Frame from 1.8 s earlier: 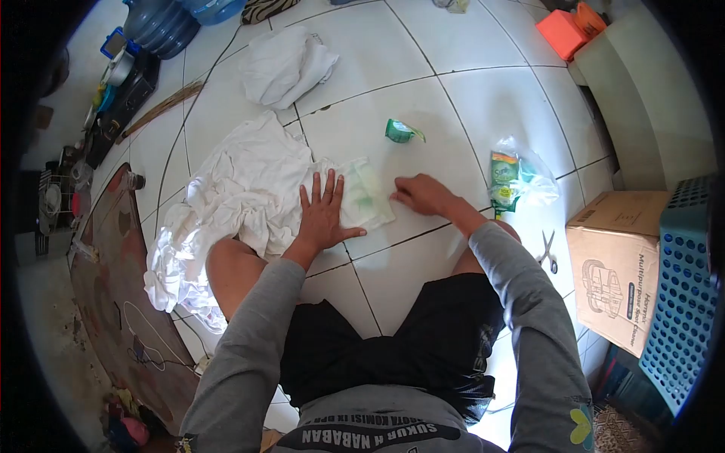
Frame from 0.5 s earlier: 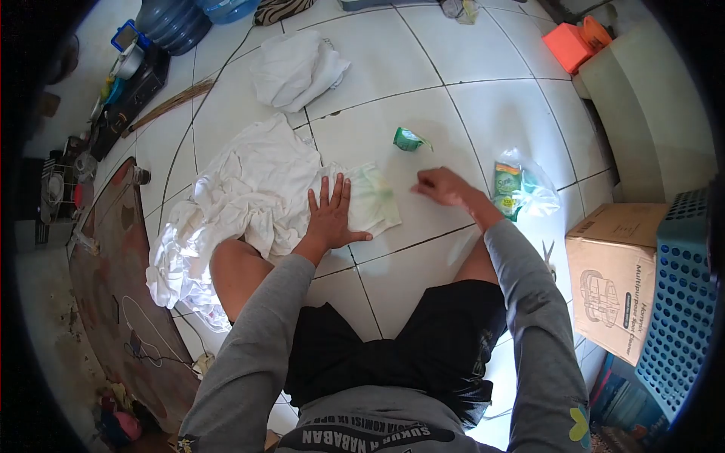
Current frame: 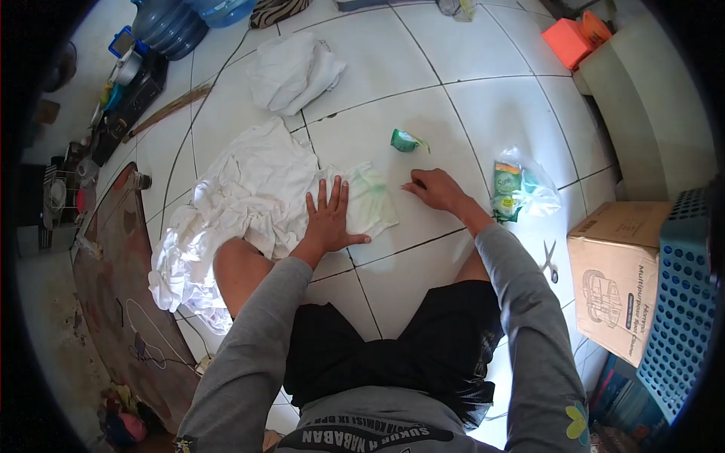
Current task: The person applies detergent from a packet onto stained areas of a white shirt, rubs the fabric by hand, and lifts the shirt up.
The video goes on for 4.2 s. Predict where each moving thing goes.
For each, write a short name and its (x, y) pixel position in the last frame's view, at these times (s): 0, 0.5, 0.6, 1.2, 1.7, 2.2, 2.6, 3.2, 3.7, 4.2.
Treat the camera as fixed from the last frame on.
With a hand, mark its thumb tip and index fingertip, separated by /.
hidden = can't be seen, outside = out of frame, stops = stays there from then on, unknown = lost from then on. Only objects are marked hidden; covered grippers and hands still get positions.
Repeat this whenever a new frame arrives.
white shirt: (275, 190) (275, 190) (275, 190) (266, 191) (292, 201) (223, 157) (203, 98) outside outside outside
green toothbrush: (402, 187) (449, 198) (453, 195) (462, 204) stops
right hand: (405, 189)/(417, 188) (456, 203)/(458, 197) (461, 199)/(462, 191) (370, 222)/(373, 211) (381, 168)/(386, 179) unknown

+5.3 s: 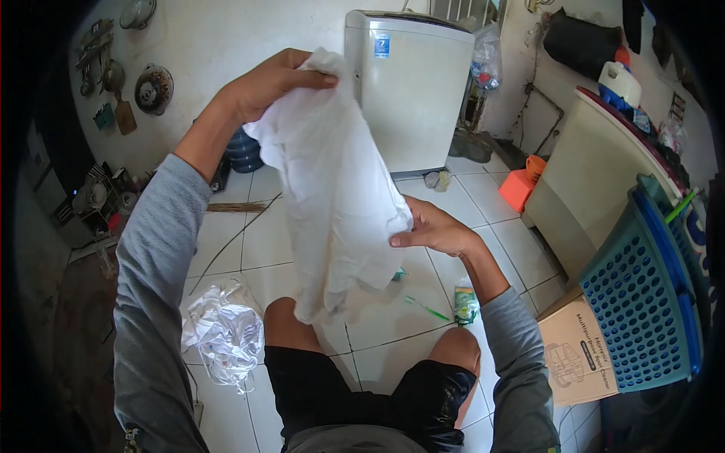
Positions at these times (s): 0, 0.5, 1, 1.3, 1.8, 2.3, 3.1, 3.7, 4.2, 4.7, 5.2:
white shirt: (334, 193) (299, 194) (305, 281) (313, 320) (317, 307) stops
small green detergent packet: (399, 274) (399, 274) (399, 274) (399, 274) (399, 274) (395, 274) (389, 316) (388, 314) stops
left hand: (332, 84)/(336, 84) (249, 104)/(253, 105) (245, 204)/(242, 198) (294, 265)/(287, 256) (364, 308)/(376, 298) (374, 315)/(376, 295) (389, 324)/(387, 323) (387, 319)/(387, 319) stops
right hand: (389, 241)/(376, 199) (414, 230)/(407, 224) (421, 291)/(410, 276) (397, 290)/(401, 283) (369, 325)/(375, 331) (400, 273)/(402, 266) (385, 317)/(388, 317) (381, 311)/(386, 313) (381, 309)/(385, 311) (382, 307)/(386, 310) (383, 302)/(388, 310)

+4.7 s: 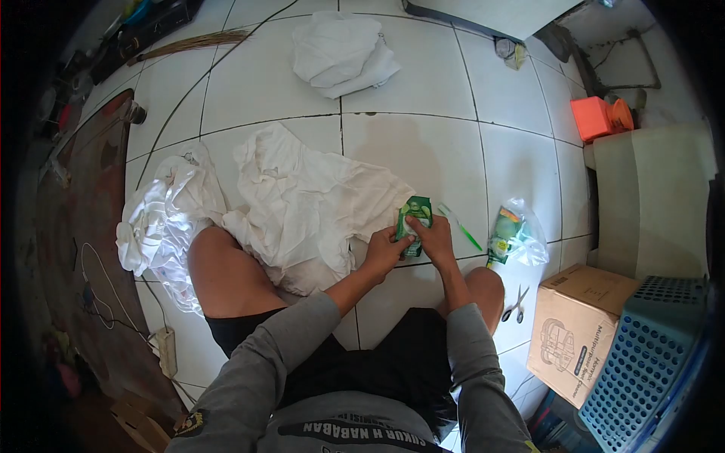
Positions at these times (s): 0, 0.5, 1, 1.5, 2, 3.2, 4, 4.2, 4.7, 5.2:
small green detergent packet: (413, 224) (415, 225) (414, 226) (412, 227) (410, 231) (416, 221) (411, 234) (406, 241) (400, 244) (424, 233)
left hand: (413, 236)/(412, 232) (415, 238)/(413, 235) (411, 233)/(412, 236) (410, 234)/(411, 239) (406, 238)/(406, 242) (413, 229)/(413, 229) (377, 237)/(379, 220) (375, 241)/(379, 220) (375, 241)/(378, 220) (382, 237)/(384, 212)
right hand: (408, 219)/(411, 222) (412, 213)/(414, 223) (409, 219)/(412, 223) (407, 223)/(410, 226) (402, 229)/(406, 233) (416, 207)/(419, 215) (407, 223)/(411, 229) (399, 233)/(404, 235) (393, 239)/(399, 239) (422, 224)/(425, 234)

